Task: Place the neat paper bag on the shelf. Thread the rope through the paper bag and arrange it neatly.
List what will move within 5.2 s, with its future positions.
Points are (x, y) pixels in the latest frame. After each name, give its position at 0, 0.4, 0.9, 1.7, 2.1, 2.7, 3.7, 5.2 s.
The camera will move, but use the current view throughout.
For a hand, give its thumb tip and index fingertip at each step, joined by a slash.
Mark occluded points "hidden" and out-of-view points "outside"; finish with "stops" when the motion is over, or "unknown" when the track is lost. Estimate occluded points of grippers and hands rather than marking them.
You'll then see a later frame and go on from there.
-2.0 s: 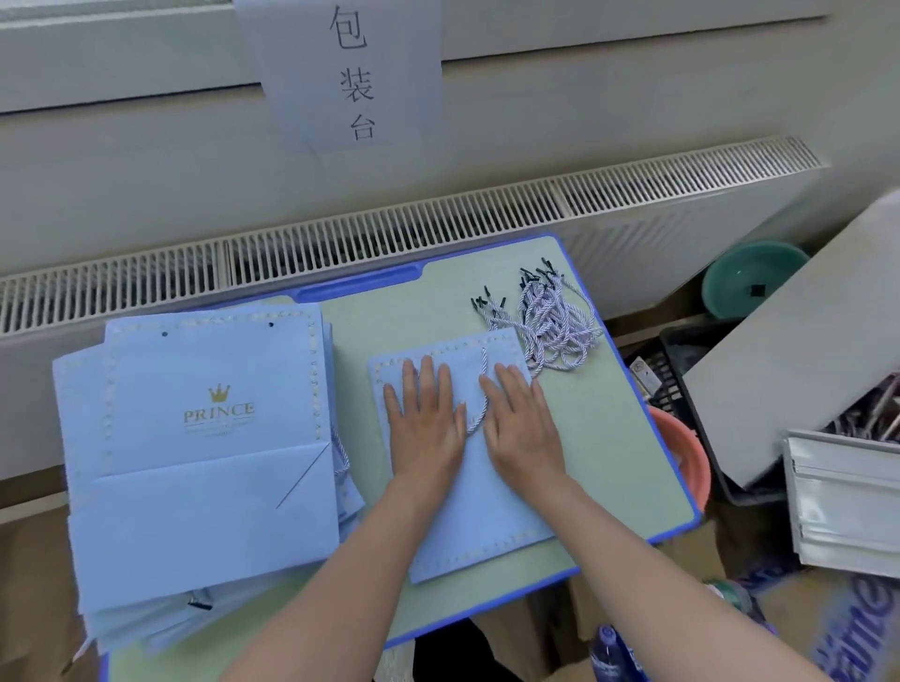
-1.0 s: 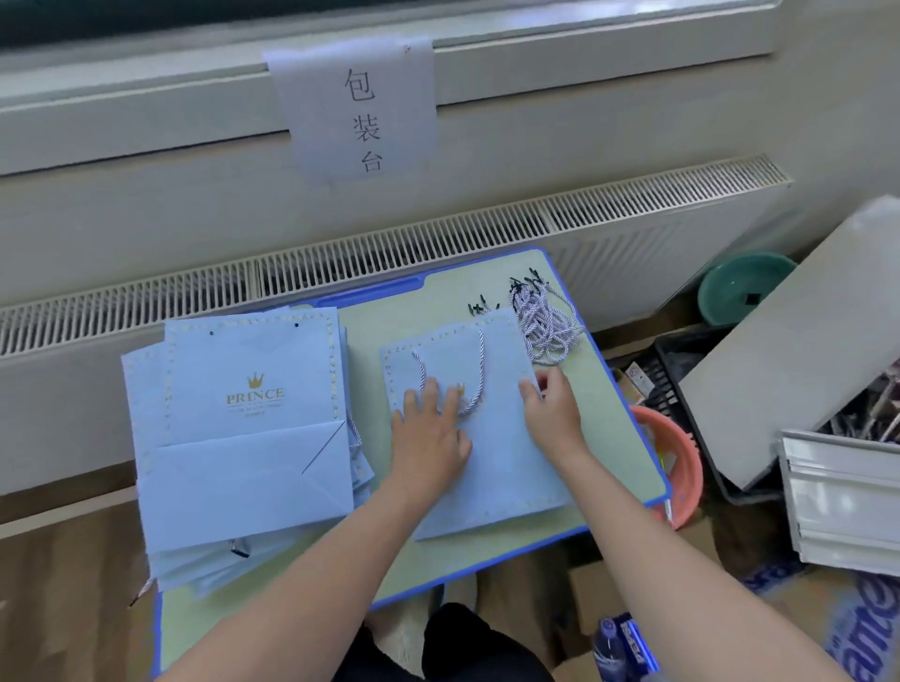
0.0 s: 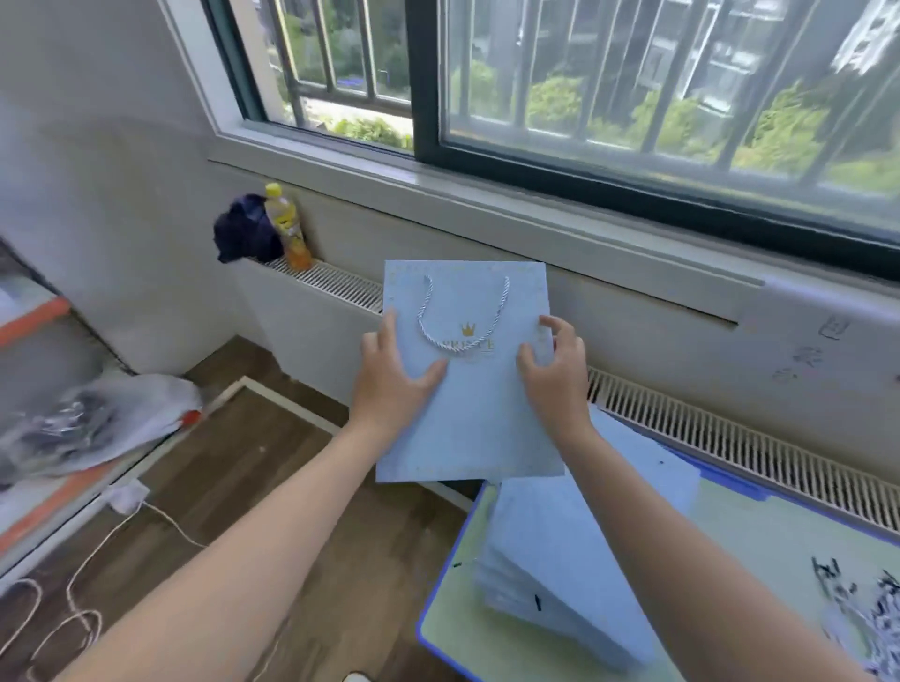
light blue paper gift bag: (468, 371) (201, 317) outside outside outside outside outside hidden
left hand: (451, 357)/(399, 306) (161, 304)/(86, 271) outside outside outside outside outside (294, 178)/(300, 151)
right hand: (535, 347)/(546, 319) (247, 272)/(254, 246) (30, 222)/(29, 201) outside outside outside outside (312, 194)/(338, 184)

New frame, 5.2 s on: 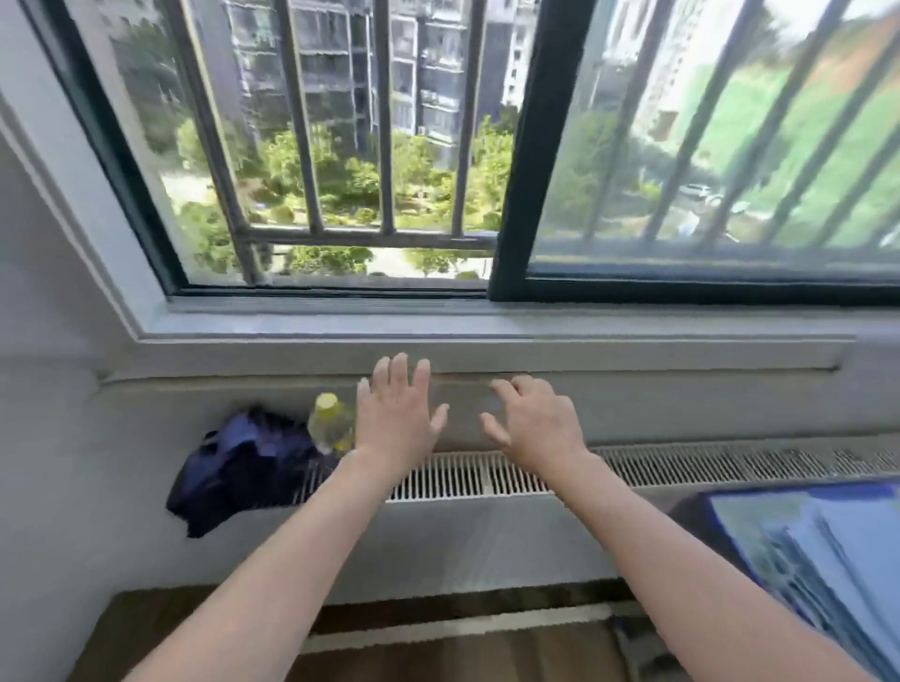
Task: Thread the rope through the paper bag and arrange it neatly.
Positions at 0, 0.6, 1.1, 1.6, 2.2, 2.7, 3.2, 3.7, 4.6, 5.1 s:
left hand: (451, 398)/(426, 353) (753, 467)/(738, 411) outside outside outside outside outside outside outside outside
right hand: (488, 412)/(499, 380) (809, 511)/(830, 485) outside outside outside outside outside outside outside outside

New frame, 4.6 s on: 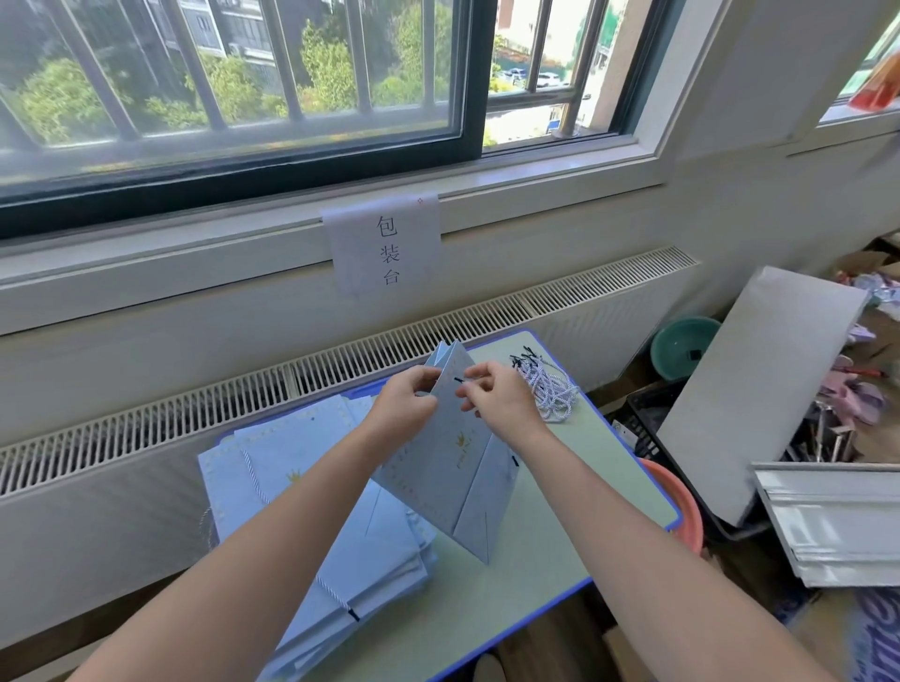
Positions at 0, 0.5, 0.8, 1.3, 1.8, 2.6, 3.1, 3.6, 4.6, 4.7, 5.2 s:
light blue paper gift bag: (453, 461) (455, 457) (464, 457) (477, 445) (479, 450) (463, 442) (457, 440) (464, 436) (468, 418) (461, 409) (455, 414)
twisted rope handle with black tips: (471, 385) (473, 378) (468, 392) (491, 381) (491, 401) (485, 381) (483, 382) (476, 389) (473, 380) (471, 375) (476, 370)
left hand: (426, 402)/(451, 380) (438, 404)/(467, 379) (432, 406)/(462, 378) (452, 381)/(456, 390) (470, 383)/(476, 400) (433, 387)/(428, 402) (437, 385)/(435, 397) (440, 406)/(448, 399) (441, 400)/(449, 387) (438, 397)/(448, 387) (436, 381)/(454, 384)
right hand: (471, 385)/(464, 377) (475, 377)/(467, 377) (448, 393)/(450, 387) (496, 394)/(486, 365) (488, 400)/(473, 378) (497, 404)/(508, 419) (486, 426)/(476, 420) (464, 430)/(459, 428) (462, 421)/(459, 423) (463, 417)/(465, 423) (456, 408)/(459, 407)

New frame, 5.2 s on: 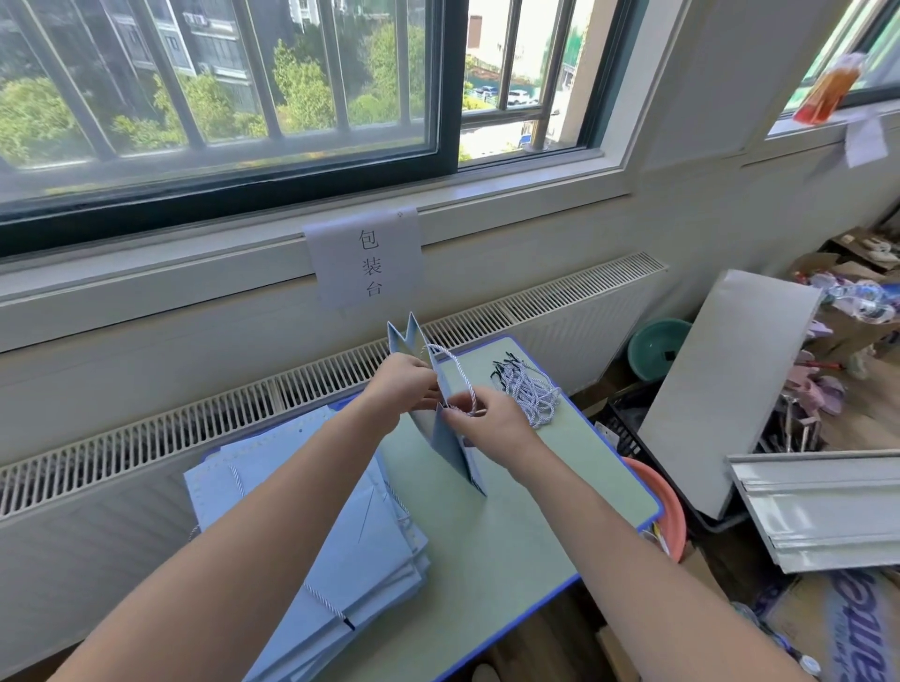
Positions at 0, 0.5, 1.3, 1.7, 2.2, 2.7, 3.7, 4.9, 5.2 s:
light blue paper gift bag: (443, 418) (444, 417) (460, 400) (476, 423) (454, 389) (440, 440) (438, 441) (456, 443) (436, 434)
twisted rope handle with black tips: (461, 374) (471, 373) (474, 343) hidden hidden hidden hidden hidden hidden
twisted rope handle with black tips: hidden hidden hidden (385, 445) (401, 482) (469, 392) (455, 444) (470, 446) (460, 439)
left hand: (423, 387)/(441, 389) (439, 398)/(444, 401) (430, 383)/(412, 397) (448, 351)/(450, 355) (420, 357)/(419, 363) (405, 370)/(400, 369) (417, 389)/(432, 386) (434, 390)/(457, 354) (421, 395)/(447, 353)
right hand: (443, 411)/(446, 410) (452, 411)/(455, 404) (490, 387)/(474, 378) (519, 332)/(502, 331) (437, 427)/(446, 429) (525, 383)/(512, 376) (482, 380)/(471, 378) (458, 364)/(453, 363) (440, 395)/(444, 367)

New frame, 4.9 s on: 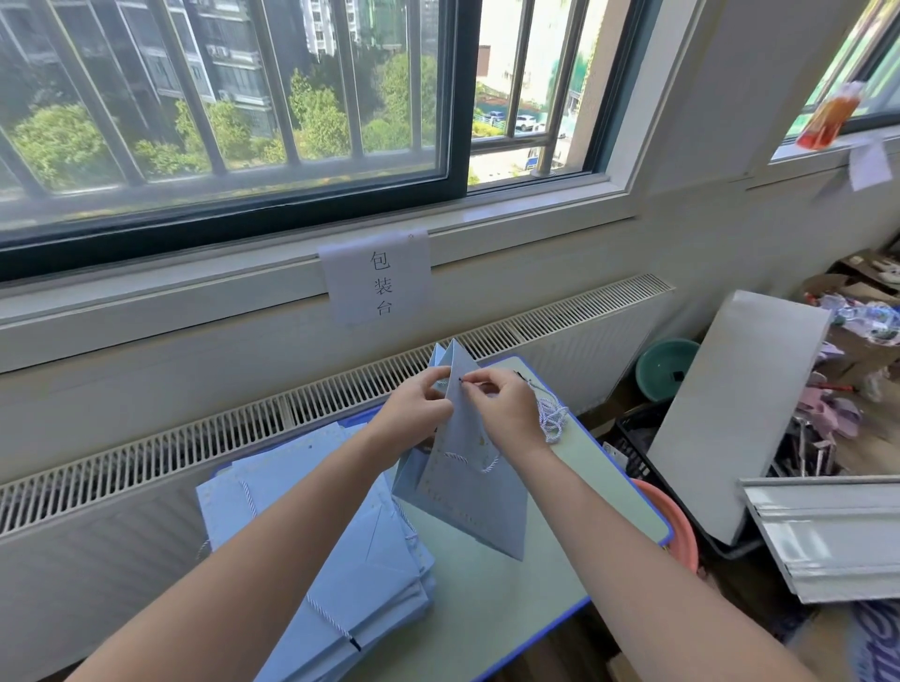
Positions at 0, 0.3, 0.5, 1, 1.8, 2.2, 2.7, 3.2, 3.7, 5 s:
light blue paper gift bag: (464, 461) (444, 452) (444, 453) (461, 456) (468, 455) (456, 451) (463, 450) (492, 446) (504, 438) (511, 471)
twisted rope handle with black tips: hidden hidden hidden hidden hidden hidden hidden (451, 416) (489, 453) hidden
twisted rope handle with black tips: (478, 464) (468, 457) (477, 460) (499, 467) (500, 429) (516, 443) (486, 426) hidden hidden (514, 460)
left hand: (443, 408)/(466, 373) (430, 413)/(456, 372) (436, 388)/(456, 373) (466, 390)/(458, 406) (443, 411)/(460, 405) (417, 410)/(444, 382) (453, 396)/(456, 365) (461, 454)/(459, 462) (473, 375)/(465, 375) (443, 396)/(439, 396)
right hand: (467, 382)/(462, 382) (449, 413)/(453, 386) (463, 415)/(457, 387) (491, 412)/(484, 396) (509, 404)/(506, 410) (543, 435)/(537, 444) (492, 391)/(495, 406) (523, 400)/(538, 413) (523, 391)/(540, 410) (549, 387)/(564, 382)

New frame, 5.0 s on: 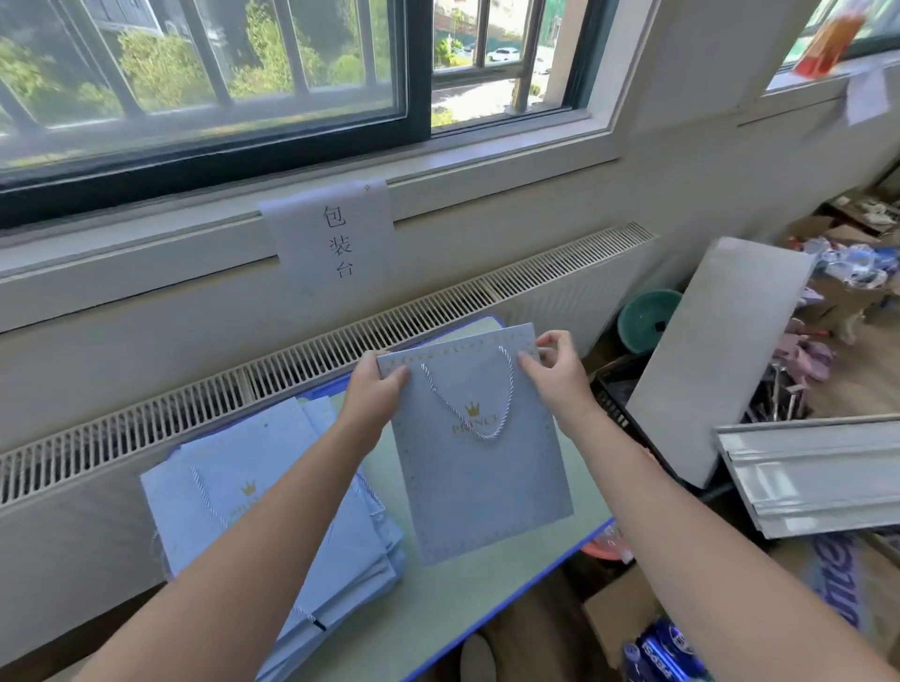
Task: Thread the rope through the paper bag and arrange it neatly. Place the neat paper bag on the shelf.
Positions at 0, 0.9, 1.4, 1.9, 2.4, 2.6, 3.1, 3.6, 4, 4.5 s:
light blue paper gift bag: (478, 444) (470, 481) (461, 480) (468, 486) (457, 404) (372, 382) outside hidden hidden hidden
twisted rope handle with black tips: (481, 433) (472, 466) (465, 466) (466, 469) (453, 398) (371, 370) outside hidden hidden hidden
left hand: (403, 368)/(398, 368) (462, 439)/(444, 416) (471, 491)/(458, 464) (475, 493)/(461, 455) (396, 406)/(363, 368) (304, 380)/(250, 349) outside unknown
right hand: (519, 354)/(535, 348) (465, 429)/(464, 407) (501, 473)/(497, 455) (500, 450)/(513, 446) (505, 370)/(506, 374) (428, 337)/(430, 342) outside unknown

